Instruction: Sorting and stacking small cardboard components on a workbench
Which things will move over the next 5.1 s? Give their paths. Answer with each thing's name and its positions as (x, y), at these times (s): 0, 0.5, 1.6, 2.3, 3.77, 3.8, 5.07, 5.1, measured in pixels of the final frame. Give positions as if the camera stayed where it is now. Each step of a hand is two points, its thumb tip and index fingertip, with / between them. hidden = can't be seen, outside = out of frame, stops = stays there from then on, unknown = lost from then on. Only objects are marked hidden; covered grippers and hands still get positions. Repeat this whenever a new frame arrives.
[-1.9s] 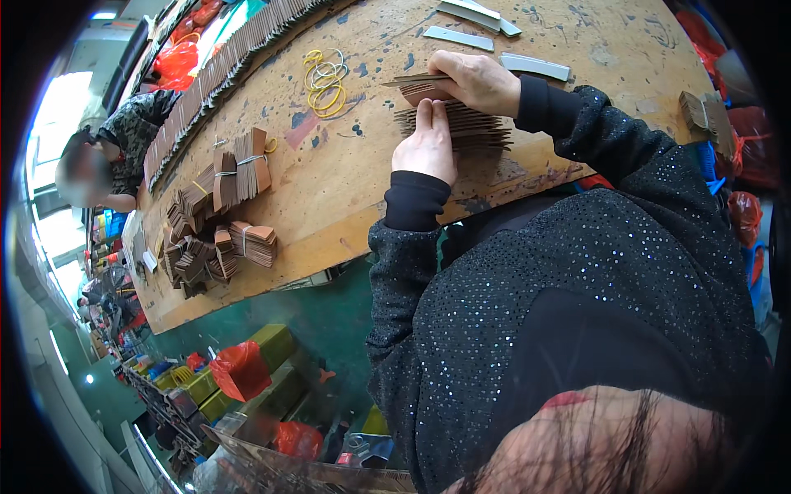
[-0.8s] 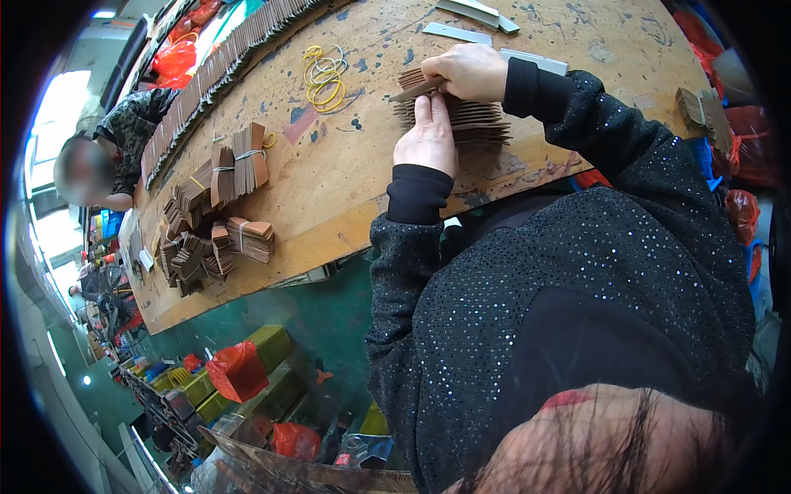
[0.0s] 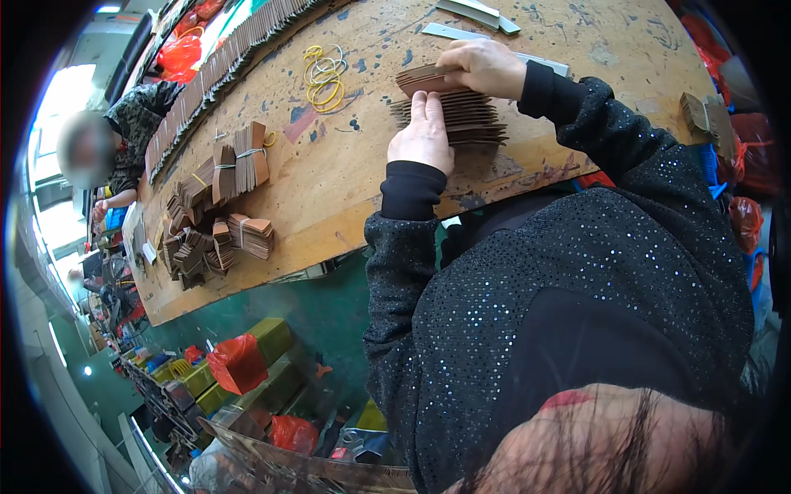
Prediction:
grey cardboard strip: (544, 64) (544, 64) (544, 64) (544, 64) (528, 65) (529, 64) (412, 83) (413, 85)
right hand: (448, 82)/(443, 72) (452, 84)/(447, 74) (428, 88)/(416, 84) (433, 86)/(424, 80) (546, 74)/(541, 55) (545, 74)/(540, 56) (433, 81)/(436, 75) (433, 80)/(435, 73)

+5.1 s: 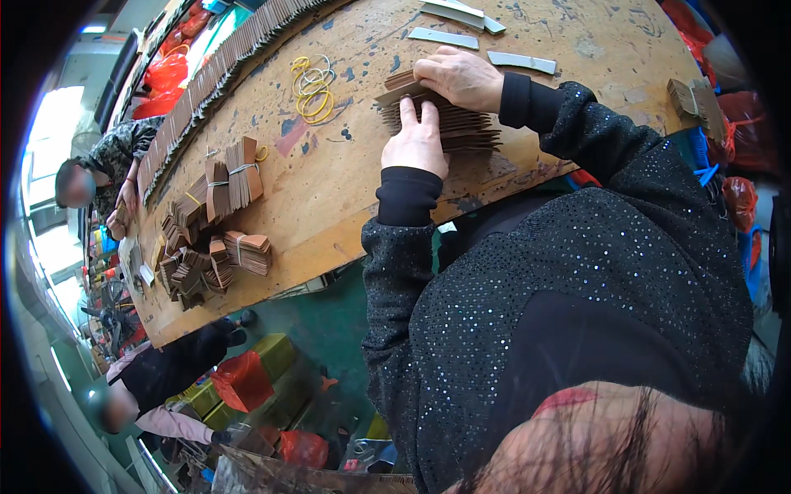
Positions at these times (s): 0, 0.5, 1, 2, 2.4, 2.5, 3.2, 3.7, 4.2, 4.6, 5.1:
small bunch of reddish-brown strips: (399, 80) (399, 80) (399, 80) (399, 80) (407, 75) (405, 77) (410, 75) (425, 64) stops
grey cardboard strip: (522, 62) (522, 62) (522, 62) (522, 62) (522, 62) (522, 62) (522, 62) (522, 62) (522, 62) (512, 53) (478, 42)
right hand: (420, 84)/(422, 78) (423, 80)/(423, 72) (423, 82)/(421, 71) (420, 90)/(423, 84) (423, 87)/(419, 85) (423, 88)/(418, 87) (428, 74)/(416, 62) (423, 87)/(410, 86) (423, 89)/(413, 88) (513, 61)/(508, 46) (483, 45)/(487, 38)

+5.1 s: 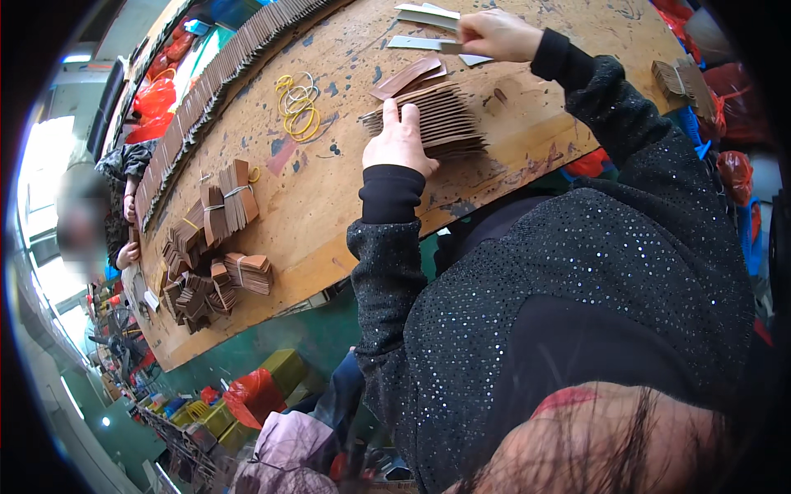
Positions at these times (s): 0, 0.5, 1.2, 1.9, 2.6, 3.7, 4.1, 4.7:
small bunch of reddish-brown strips: (408, 78) (408, 78) (391, 82) (387, 83) (394, 73) stops
grey cardboard strip: (455, 48) (398, 96) hidden hidden hidden hidden hidden hidden
grey cardboard strip: (476, 58) (476, 58) (476, 58) (476, 58) (476, 58) (482, 59) (401, 105) (398, 104)
left hand: (430, 165)/(404, 121) (433, 164)/(403, 104) (428, 164)/(399, 104) (432, 162)/(401, 102) (432, 163)/(399, 102) (430, 175)/(403, 116) (435, 173)/(402, 110) (434, 170)/(401, 108)
right hand: (462, 48)/(466, 41) (408, 91)/(405, 87) (403, 85)/(396, 79) (396, 64)/(395, 59) (402, 94)/(391, 94) (493, 57)/(490, 47) (401, 99)/(398, 94) (392, 97)/(384, 98)

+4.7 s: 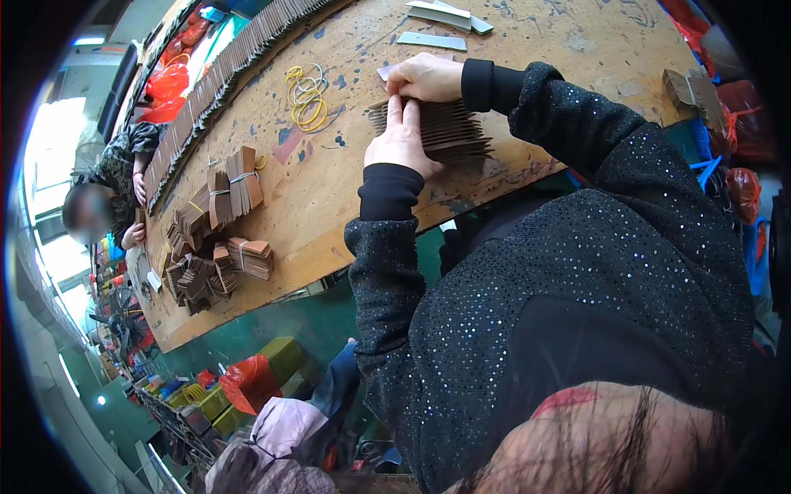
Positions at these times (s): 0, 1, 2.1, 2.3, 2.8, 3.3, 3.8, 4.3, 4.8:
small bunch of reddish-brown strips: (386, 74) (402, 77) (395, 80) (395, 80) (395, 80) (403, 80) (407, 89) hidden hidden
grey cardboard strip: (431, 41) (431, 41) (431, 41) (412, 39) (401, 96) hidden hidden hidden hidden
grey cardboard strip: (439, 15) (439, 15) (439, 15) (439, 15) (439, 15) (439, 15) (439, 15) (439, 15) outside
right hand: (400, 92)/(392, 92) (422, 70)/(420, 61) (425, 87)/(407, 92) (439, 38)/(435, 33) (414, 82)/(409, 82) (412, 76)/(408, 68) (415, 91)/(405, 89) (414, 77)/(404, 75) (445, 13)/(449, 8)

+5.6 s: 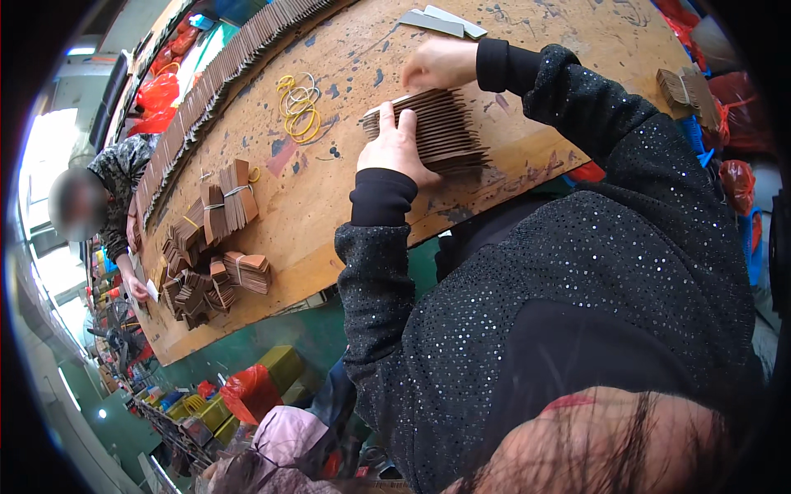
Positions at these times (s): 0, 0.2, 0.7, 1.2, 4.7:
stack of interleaved cardboard pieces: (428, 132) (428, 132) (428, 132) (456, 138) (707, 121)
banded bundle of brown cardboard: (686, 95) (686, 95) (686, 95) (686, 95) (694, 77)
grey cardboard strip: (431, 23) (423, 20) (389, 94) hidden hidden
left hand: (434, 174)/(408, 116) (433, 175)/(410, 118) (434, 175)/(407, 117) (429, 177)/(404, 115) (656, 121)/(675, 103)
right hand: (414, 75)/(409, 69) (432, 22)/(429, 17) (413, 79)/(408, 73) (401, 102)/(398, 104) (696, 105)/(681, 65)

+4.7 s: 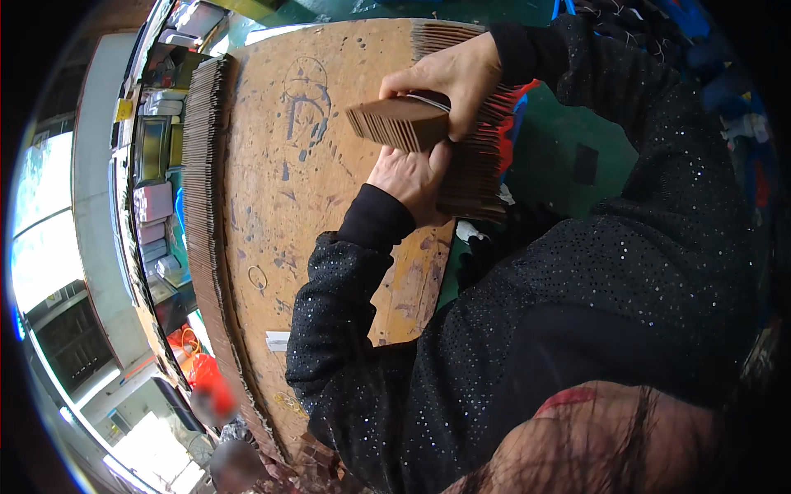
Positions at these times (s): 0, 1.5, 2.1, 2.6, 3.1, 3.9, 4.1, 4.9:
stack of interleaved cardboard pieces: (470, 183) (461, 166) (441, 158) (450, 164) (450, 160) (445, 162) stops
banded bundle of brown cardboard: (399, 123) (335, 104) (335, 104) (335, 104) (335, 104) (335, 104) (335, 104) (329, 225)
left hand: (443, 213)/(439, 146) (438, 194)/(445, 135) (433, 181)/(439, 128) (429, 187)/(440, 129) (434, 189)/(431, 123) (430, 184)/(436, 128) (427, 189)/(432, 126) (336, 246)/(303, 227)
right hand: (450, 136)/(383, 111) (450, 106)/(452, 100) (458, 208)/(453, 198) (454, 206)/(446, 203) (461, 175)/(458, 144) (451, 204)/(445, 197) (446, 206)/(440, 201) (452, 198)/(450, 197)

